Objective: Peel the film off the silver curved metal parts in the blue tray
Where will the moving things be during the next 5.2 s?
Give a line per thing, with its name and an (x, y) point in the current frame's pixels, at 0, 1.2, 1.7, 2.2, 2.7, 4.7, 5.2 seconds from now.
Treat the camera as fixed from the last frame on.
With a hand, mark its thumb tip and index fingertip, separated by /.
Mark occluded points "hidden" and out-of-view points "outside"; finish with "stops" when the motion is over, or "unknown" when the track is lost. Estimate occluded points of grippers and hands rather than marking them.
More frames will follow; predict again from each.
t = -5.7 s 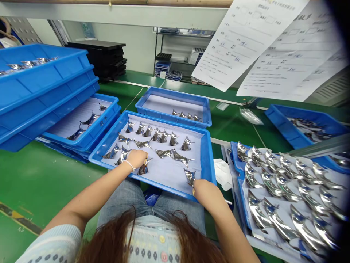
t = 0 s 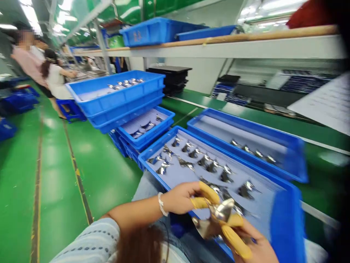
silver curved metal part: (214, 218) (224, 217) (224, 211) (227, 215) (219, 204) (204, 189) (204, 189)
silver curved metal part: (163, 167) (163, 167) (163, 167) (163, 167) (163, 167) (188, 180) (202, 202)
left hand: (210, 206)/(218, 201) (218, 208)/(208, 211) (218, 206)/(206, 204) (219, 200)/(208, 204) (218, 203)/(210, 203) (188, 170)/(189, 167) (222, 217)/(231, 204)
right hand: (214, 229)/(212, 221) (242, 238)/(222, 236) (227, 252)/(218, 253) (244, 257)/(226, 246) (221, 228)/(212, 228) unknown

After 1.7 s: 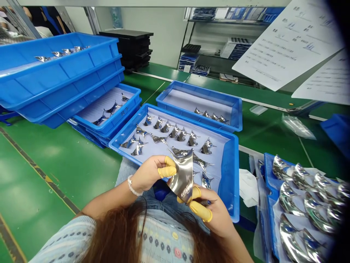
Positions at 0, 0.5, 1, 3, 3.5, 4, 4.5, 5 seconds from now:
silver curved metal part: (182, 174) (185, 176) (180, 168) (170, 159) (170, 159) (170, 159) (170, 159) hidden
silver curved metal part: (138, 148) (138, 148) (138, 148) (158, 154) (168, 171) (198, 180) (196, 185) (185, 178)
left hand: (177, 171)/(171, 172) (180, 165)/(174, 170) (180, 167)/(175, 169) (157, 145)/(158, 142) (181, 179)/(191, 164) (180, 185)/(185, 183) (181, 189)/(180, 184) (181, 178)/(178, 168)
right hand: (187, 204)/(182, 206) (199, 203)/(187, 200) (184, 187)/(179, 188) unknown

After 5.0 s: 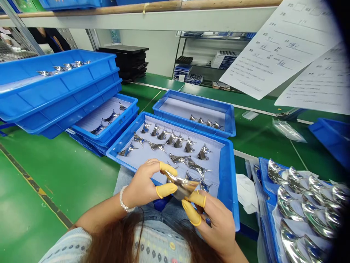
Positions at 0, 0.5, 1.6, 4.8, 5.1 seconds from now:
silver curved metal part: (181, 186) (185, 185) (183, 171) (157, 162) (157, 162)
silver curved metal part: (127, 150) (127, 150) (127, 150) (190, 180) (192, 187)
left hand: (177, 186)/(175, 176) (172, 177)/(178, 179) (176, 177)/(177, 178) (178, 191)/(180, 187) (179, 191)/(179, 192)
right hand: (188, 200)/(186, 202) (188, 195)/(189, 200) (194, 191)/(186, 194) (182, 198)/(180, 190) (181, 196)/(177, 190)

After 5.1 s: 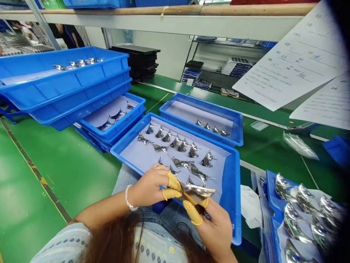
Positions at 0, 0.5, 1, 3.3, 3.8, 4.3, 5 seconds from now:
silver curved metal part: (197, 193) (181, 185) (183, 181) (143, 159) stops
silver curved metal part: (200, 174) (200, 174) (200, 174) hidden hidden (199, 171) (208, 170)
left hand: (183, 196)/(182, 196) (178, 177)/(172, 180) (179, 172)/(174, 178) unknown
right hand: (184, 201)/(181, 194) (195, 209)/(183, 205) (190, 212)/(186, 210) unknown

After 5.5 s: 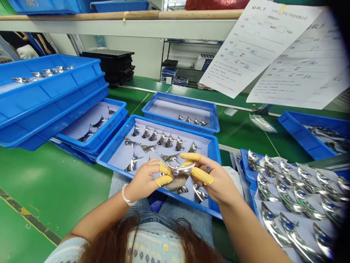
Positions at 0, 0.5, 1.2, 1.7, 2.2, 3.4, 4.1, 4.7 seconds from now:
silver curved metal part: (181, 189) hidden hidden hidden (181, 184) (185, 179) (184, 183) (182, 187)
silver curved metal part: (179, 175) (171, 175) (170, 170) (165, 169) (160, 165) (164, 171) (162, 170) (161, 169)
left hand: (174, 179)/(171, 181) (166, 179)/(163, 181) (164, 167)/(163, 170) (161, 164)/(157, 169) (157, 163)/(154, 166) (162, 169)/(157, 170) stops
right hand: (187, 167)/(180, 157) (179, 192)/(169, 194) (184, 192)/(178, 193) (175, 179)/(171, 179) (180, 173)/(182, 173) (182, 164)/(182, 167) (186, 173)/(184, 174) (168, 170)/(168, 167)

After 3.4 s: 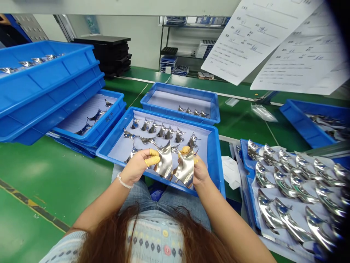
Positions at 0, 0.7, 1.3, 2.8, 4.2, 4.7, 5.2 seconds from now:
silver curved metal part: (184, 168) (183, 173) (181, 177) stops
silver curved metal part: hidden hidden (167, 169) hidden (185, 157) (165, 168) (165, 168)
silver curved metal part: (164, 161) (162, 161) (160, 159) (158, 171) (149, 162) (138, 148) hidden
left hand: (161, 159)/(156, 161) (160, 159)/(154, 161) (159, 159)/(154, 161) (154, 165)/(152, 166) (145, 158)/(143, 161) (139, 150)/(137, 151) (129, 150)/(124, 150)
right hand: (182, 154)/(181, 158) (185, 163)/(183, 165) (168, 161)/(168, 158) unknown

